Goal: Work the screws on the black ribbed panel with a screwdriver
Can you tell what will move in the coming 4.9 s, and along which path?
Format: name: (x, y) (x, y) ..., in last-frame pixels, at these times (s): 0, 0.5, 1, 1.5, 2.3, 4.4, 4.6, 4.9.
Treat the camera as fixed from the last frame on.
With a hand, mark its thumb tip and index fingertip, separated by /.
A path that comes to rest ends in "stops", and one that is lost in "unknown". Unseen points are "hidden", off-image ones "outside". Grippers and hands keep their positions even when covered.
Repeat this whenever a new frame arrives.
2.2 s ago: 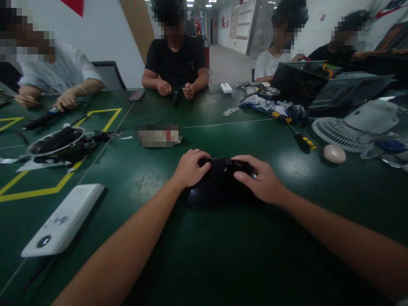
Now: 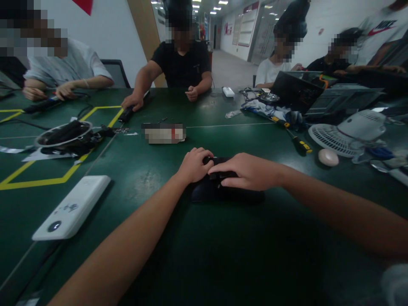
small black plastic stand piece: (221, 177) (226, 173) (232, 171) (238, 176) (229, 168) hidden hidden hidden
left hand: (212, 161)/(214, 160) (212, 161)/(213, 160) (212, 161)/(213, 160) (212, 161)/(213, 159) (212, 161)/(213, 159) (209, 162)/(211, 160) (210, 161)/(211, 160) (203, 146)/(207, 146)
right hand: (221, 186)/(206, 182) (227, 178)/(210, 170) (234, 173)/(214, 167) (246, 177)/(235, 169) (232, 174)/(230, 171) unknown

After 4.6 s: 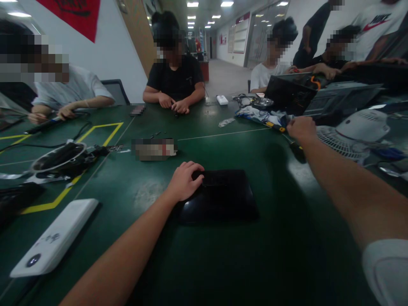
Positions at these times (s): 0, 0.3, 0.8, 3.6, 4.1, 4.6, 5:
black ribbed panel: (218, 196) (218, 196) (221, 195) hidden (210, 188) stops
left hand: (202, 176)/(204, 174) (193, 161)/(197, 160) (224, 229)/(238, 185) unknown
right hand: (288, 124)/(289, 125) (261, 137)/(258, 136) (247, 157)/(247, 156) (230, 164)/(230, 161) (210, 182)/(208, 180) (210, 178)/(218, 174) (281, 147)/(284, 141)

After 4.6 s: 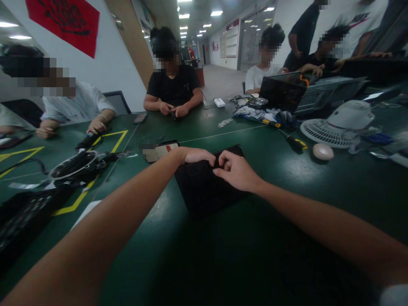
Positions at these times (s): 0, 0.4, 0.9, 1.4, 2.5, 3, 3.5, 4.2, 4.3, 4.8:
black ribbed panel: (212, 183) (213, 182) (215, 181) (213, 169) (208, 152) stops
black and yellow screwdriver: (290, 140) (286, 141) (282, 142) (267, 144) (248, 120) (233, 139) (229, 136) (227, 138) (226, 139) (228, 135)
small silver screw: hidden (213, 170) (213, 170) (212, 158) (208, 144) (208, 146) (207, 142) stops
left hand: (215, 166)/(213, 168) (216, 167)/(214, 166) (188, 166)/(180, 156) (203, 176)/(189, 164) (201, 160)/(188, 149) stops
right hand: (215, 172)/(222, 168) (277, 141)/(280, 135) (282, 144)/(284, 140) (266, 147)/(264, 145) (256, 123)/(252, 115) (243, 141)/(234, 139) (237, 138)/(228, 139) (235, 140)/(227, 140) (235, 140)/(226, 140) (233, 137)/(230, 135)

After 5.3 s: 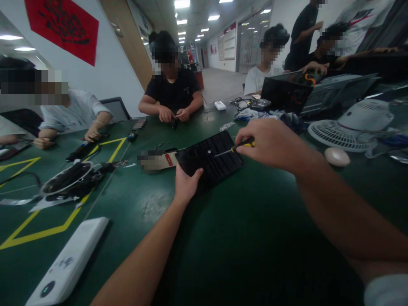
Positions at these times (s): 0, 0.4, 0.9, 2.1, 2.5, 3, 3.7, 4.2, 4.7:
black and yellow screwdriver: (237, 148) (233, 137) (235, 142) (231, 144) (232, 144) (231, 145) (232, 141) (230, 142) (230, 145)
right hand: (239, 145)/(236, 146) (244, 141)/(235, 135) (240, 142)/(234, 141) (237, 145)/(230, 144) (235, 143)/(232, 142) (233, 145)/(230, 145) (239, 141)/(231, 139) (236, 142)/(230, 142) (236, 143)/(230, 142)

